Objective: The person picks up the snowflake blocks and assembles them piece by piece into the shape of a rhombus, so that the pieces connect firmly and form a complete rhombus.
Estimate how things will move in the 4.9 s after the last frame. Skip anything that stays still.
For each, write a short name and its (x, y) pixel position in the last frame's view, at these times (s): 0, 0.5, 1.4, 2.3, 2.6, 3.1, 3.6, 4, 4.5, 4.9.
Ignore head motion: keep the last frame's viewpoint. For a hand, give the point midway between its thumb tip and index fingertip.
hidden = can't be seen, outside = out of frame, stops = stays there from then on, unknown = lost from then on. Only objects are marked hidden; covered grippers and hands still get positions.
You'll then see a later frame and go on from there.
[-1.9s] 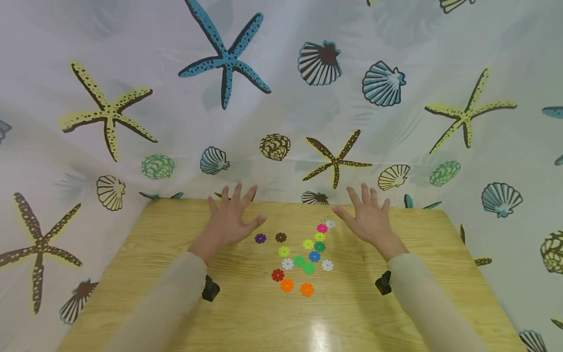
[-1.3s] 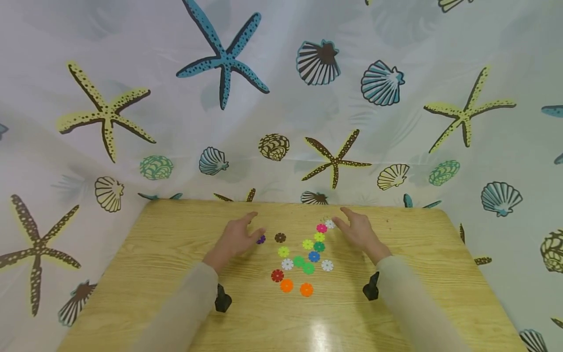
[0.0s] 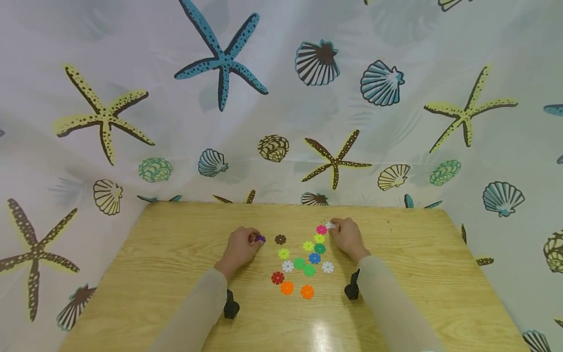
purple snowflake block: (260, 240) (262, 239) (263, 226) (281, 223) (286, 223) (288, 222) (286, 223) (281, 222) stops
white snowflake block: (331, 225) (334, 226) (325, 225) (303, 222) (300, 223) (298, 222) (295, 225) (291, 224) stops
left hand: (249, 232) (250, 234) (251, 220) (267, 215) (271, 214) (272, 214) (274, 219) stops
right hand: (312, 220) (314, 221) (308, 218) (287, 217) (284, 217) (283, 217) (281, 220) (298, 233) (301, 238) (303, 240)

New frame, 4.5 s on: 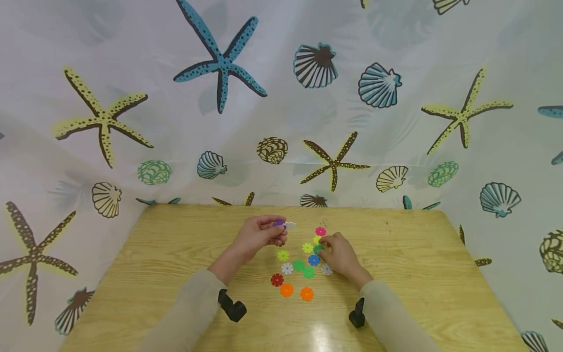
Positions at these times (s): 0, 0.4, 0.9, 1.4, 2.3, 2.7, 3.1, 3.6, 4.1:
teal green snowflake block: (318, 249) (318, 249) (317, 244) (305, 230) (300, 231) (297, 233) (294, 230) stops
right hand: (301, 240) (302, 241) (301, 236) (291, 222) (286, 221) (284, 222) (297, 240) (296, 249) (298, 245)

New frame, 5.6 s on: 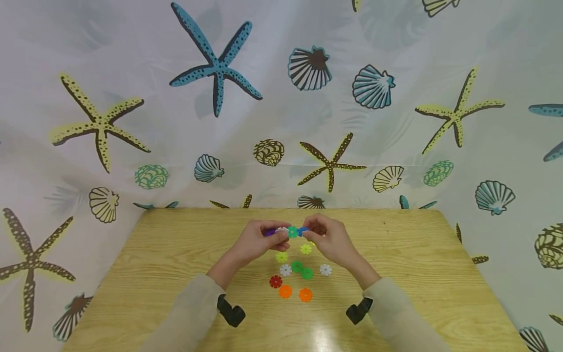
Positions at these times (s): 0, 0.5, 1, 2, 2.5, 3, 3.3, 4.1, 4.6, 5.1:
purple snowflake block: (270, 232) (270, 232) (272, 233) hidden hidden (261, 253) (262, 255) (267, 254) (272, 249) hidden
white snowflake block: (282, 230) (282, 230) (283, 230) (276, 241) (272, 246) (272, 245) (272, 246) (275, 246) (278, 243) (278, 242)
teal green snowflake block: (293, 232) (292, 232) (294, 233) (284, 236) (280, 237) (279, 237) (279, 237) (283, 236) (284, 235) hidden
blue snowflake block: (304, 230) (300, 228) (302, 231) (296, 234) (287, 231) (286, 229) (285, 229) (289, 229) stops
white snowflake block: (325, 270) (325, 270) (325, 270) (325, 270) (325, 270) (325, 267) (325, 264) (312, 234) (307, 231) (305, 228)
right hand: (286, 225) (285, 224) (285, 227) (284, 229) (301, 249) (305, 257) (306, 253) (294, 228) (290, 224) (288, 222)

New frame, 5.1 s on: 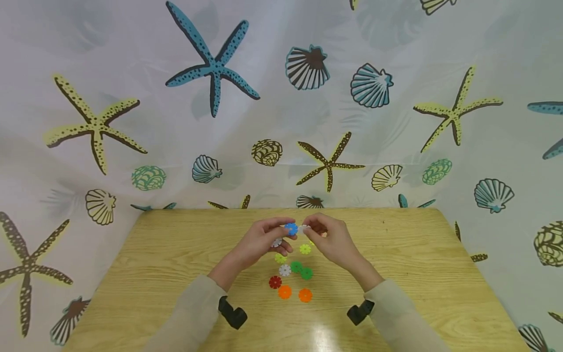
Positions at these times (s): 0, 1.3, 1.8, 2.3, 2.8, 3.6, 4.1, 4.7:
blue snowflake block: (291, 229) (294, 227) (289, 232) (280, 225) (279, 223) (276, 223) (279, 224) (280, 226)
white snowflake block: (304, 229) (304, 227) (299, 231) (291, 224) (289, 222) (287, 222) (289, 222) (291, 224)
light green snowflake block: (306, 274) (306, 274) (306, 274) (306, 274) (306, 271) (306, 249) (305, 228) (304, 224)
right hand: (287, 223) (287, 222) (284, 227) (288, 256) (289, 262) (290, 239) (291, 220) (290, 216)

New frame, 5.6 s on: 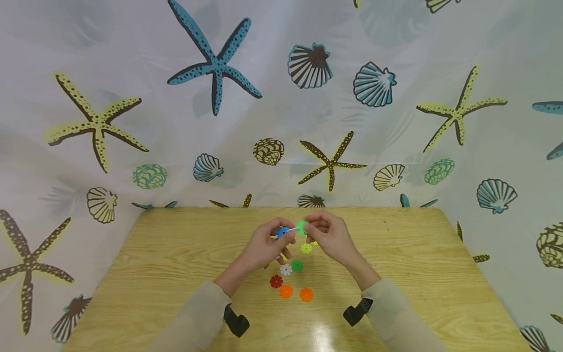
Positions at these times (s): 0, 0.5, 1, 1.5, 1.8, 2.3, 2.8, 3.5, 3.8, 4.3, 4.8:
blue snowflake block: (282, 232) (277, 234) (272, 231) stops
white snowflake block: (292, 230) (287, 231) (283, 227) stops
light green snowflake block: (302, 227) (298, 228) (293, 224) stops
yellow snowflake block: (306, 248) (306, 248) (306, 248) (306, 247) (308, 247) (312, 235) (309, 225) (304, 222) stops
right hand: (288, 219) (288, 220) (290, 236) (288, 240) (290, 240) (295, 228) (293, 217) (290, 215) stops

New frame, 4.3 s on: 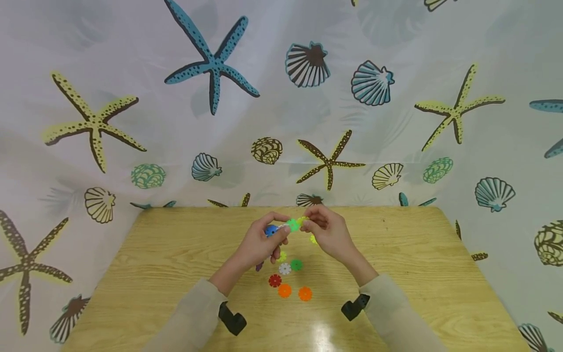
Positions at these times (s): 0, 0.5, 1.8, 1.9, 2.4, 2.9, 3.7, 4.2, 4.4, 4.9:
light green snowflake block: (293, 225) (293, 223) (294, 223) (294, 223) (293, 225) (288, 228) (285, 229) stops
light green snowflake block: (296, 265) (296, 265) (296, 265) (296, 265) (296, 265) (296, 265) (300, 263) (300, 243) (300, 232) (303, 224)
right hand: (287, 215) (287, 213) (287, 214) (287, 214) (286, 219) (281, 235) (279, 256) (283, 233) (285, 224) (287, 215)

